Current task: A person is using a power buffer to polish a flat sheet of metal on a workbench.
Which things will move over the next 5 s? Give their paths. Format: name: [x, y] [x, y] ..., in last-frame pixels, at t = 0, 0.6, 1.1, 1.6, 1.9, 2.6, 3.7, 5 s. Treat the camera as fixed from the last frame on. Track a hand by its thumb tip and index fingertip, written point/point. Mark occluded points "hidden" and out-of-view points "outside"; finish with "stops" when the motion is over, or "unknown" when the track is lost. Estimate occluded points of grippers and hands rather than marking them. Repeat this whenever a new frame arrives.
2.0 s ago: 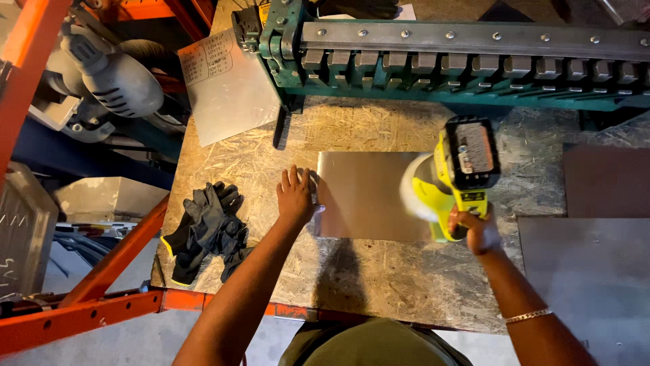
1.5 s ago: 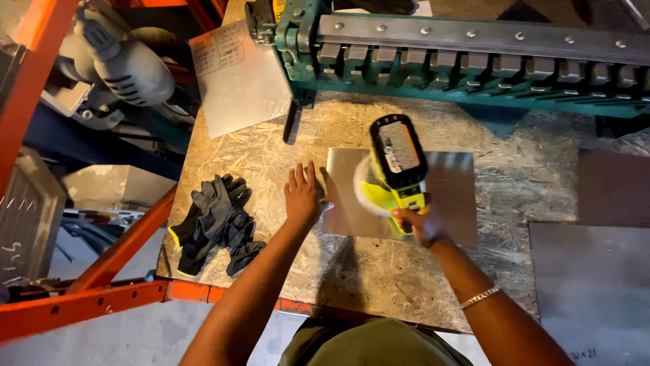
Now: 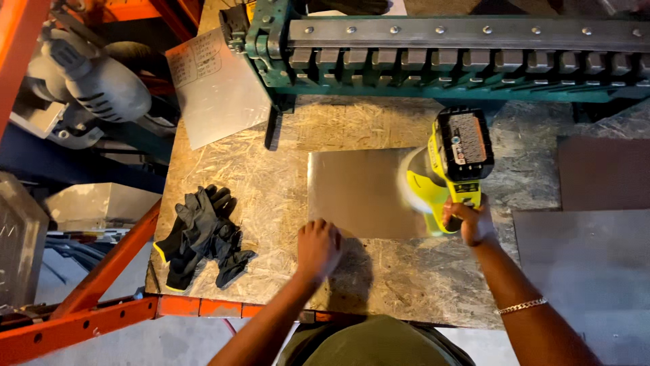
yellow-green cordless power buffer: [447, 171] [442, 188] [350, 191] [320, 208] [321, 214] [401, 205] [427, 153] [351, 150]
left hand: [338, 239]/[332, 232] [298, 174]/[316, 165] [295, 173]/[313, 163] [304, 175]/[314, 165] [308, 172]/[310, 168] [300, 174]/[317, 163] [319, 184]/[319, 162] [357, 263]/[342, 234]
right hand: [440, 202]/[445, 216] [474, 209]/[451, 226] [352, 229]/[359, 224] [329, 252]/[337, 249] [331, 260]/[337, 248] [409, 252]/[420, 233] [419, 184]/[427, 197] [351, 185]/[362, 188]

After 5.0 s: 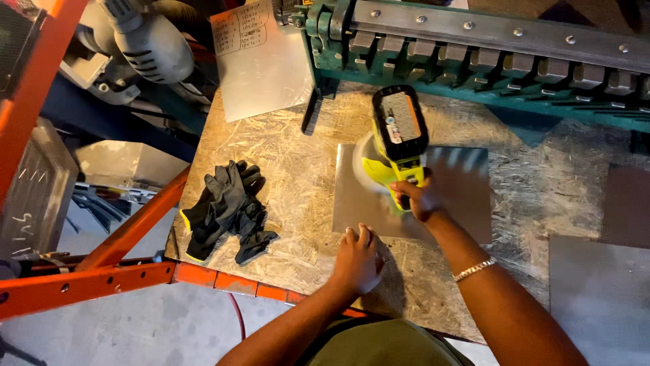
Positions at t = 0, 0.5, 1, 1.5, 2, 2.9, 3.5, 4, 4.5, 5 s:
yellow-green cordless power buffer: [393, 147] [363, 154] [370, 141] [392, 155] [475, 161] [493, 230] [482, 164] [458, 180] [460, 222] [458, 178]
right hand: [388, 183]/[398, 188] [360, 193]/[374, 187] [364, 178]/[373, 178] [388, 193]/[398, 197] [466, 195]/[475, 201] [481, 281]/[484, 283] [467, 196]/[475, 205] [448, 216]/[456, 234] [451, 269]/[462, 263] [437, 213]/[447, 233]

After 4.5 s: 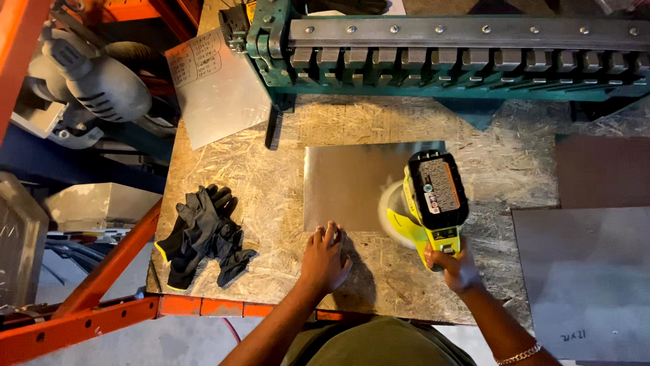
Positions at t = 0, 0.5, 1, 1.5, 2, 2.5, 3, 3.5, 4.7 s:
yellow-green cordless power buffer: [427, 207] [408, 165] [378, 150] [382, 192] [408, 198] [385, 158] [329, 145] [326, 153] [441, 156]
left hand: [348, 260]/[341, 230] [348, 261]/[340, 232] [347, 261]/[337, 223] [340, 257]/[328, 213] [343, 265]/[341, 230] [345, 265]/[341, 231] [345, 264]/[340, 230] [345, 261]/[340, 228] [340, 267]/[337, 233]
right hand: [425, 254]/[435, 247] [394, 201]/[407, 219] [372, 181]/[386, 198] [386, 237]/[400, 230] [405, 243]/[419, 236] [386, 193]/[397, 203] [329, 184]/[343, 177] [327, 189]/[340, 183] [433, 182]/[438, 194]

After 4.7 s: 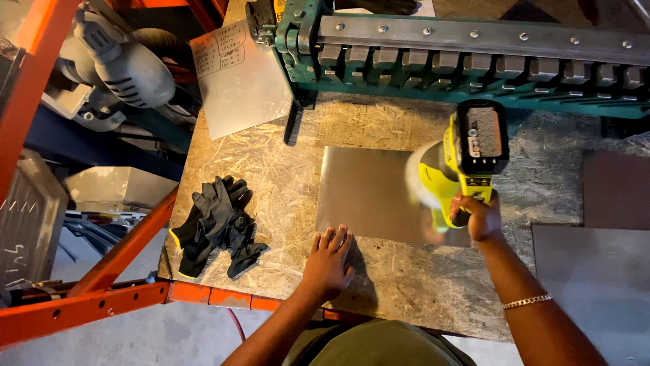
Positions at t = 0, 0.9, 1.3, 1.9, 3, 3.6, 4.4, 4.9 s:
yellow-green cordless power buffer: [462, 165] [368, 157] [360, 157] [358, 157] [334, 161] [355, 189] [334, 206] [337, 205]
left hand: [350, 270]/[350, 235] [354, 269]/[352, 234] [348, 213]/[344, 195] [356, 189]/[354, 192] [335, 191]/[341, 209] [358, 224]/[358, 237] [330, 242]/[330, 252] [334, 241]/[336, 250]
right hand: [452, 191]/[456, 204] [365, 196]/[378, 191] [351, 199]/[367, 195] [427, 223]/[442, 176] [422, 222]/[439, 182] [421, 221]/[441, 177] [439, 217]/[442, 181] [437, 215]/[440, 178]

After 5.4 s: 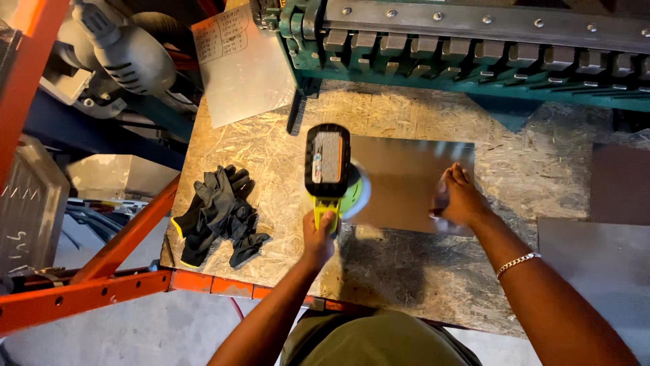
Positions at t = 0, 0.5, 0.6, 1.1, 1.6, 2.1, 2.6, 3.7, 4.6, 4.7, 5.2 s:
yellow-green cordless power buffer: [332, 177] [348, 132] [354, 131] [352, 181] [340, 197] [346, 138] [386, 146] [328, 183] [377, 136] [386, 137] [404, 140]
left hand: [330, 208]/[334, 223] [349, 158]/[352, 173] [355, 157]/[359, 172] [349, 216]/[352, 226] [340, 233]/[345, 243] [352, 167]/[356, 183] [384, 177]/[385, 193] [332, 215]/[340, 228] [381, 163]/[383, 182] [390, 164]/[389, 182] [409, 167]/[404, 184]

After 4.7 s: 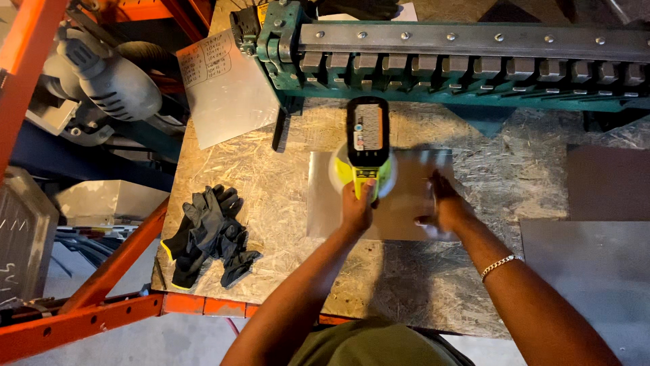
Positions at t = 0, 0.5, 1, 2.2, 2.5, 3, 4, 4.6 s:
yellow-green cordless power buffer: [366, 151] [383, 153] [327, 165] [366, 174] [328, 180] [327, 184] [367, 195] [310, 202]
left hand: [371, 178]/[372, 195] [389, 179]/[387, 196] [332, 194]/[336, 209] [369, 206]/[368, 220] [332, 211]/[336, 226] [333, 215]/[339, 231] [375, 228]/[370, 242] [313, 235]/[318, 248]

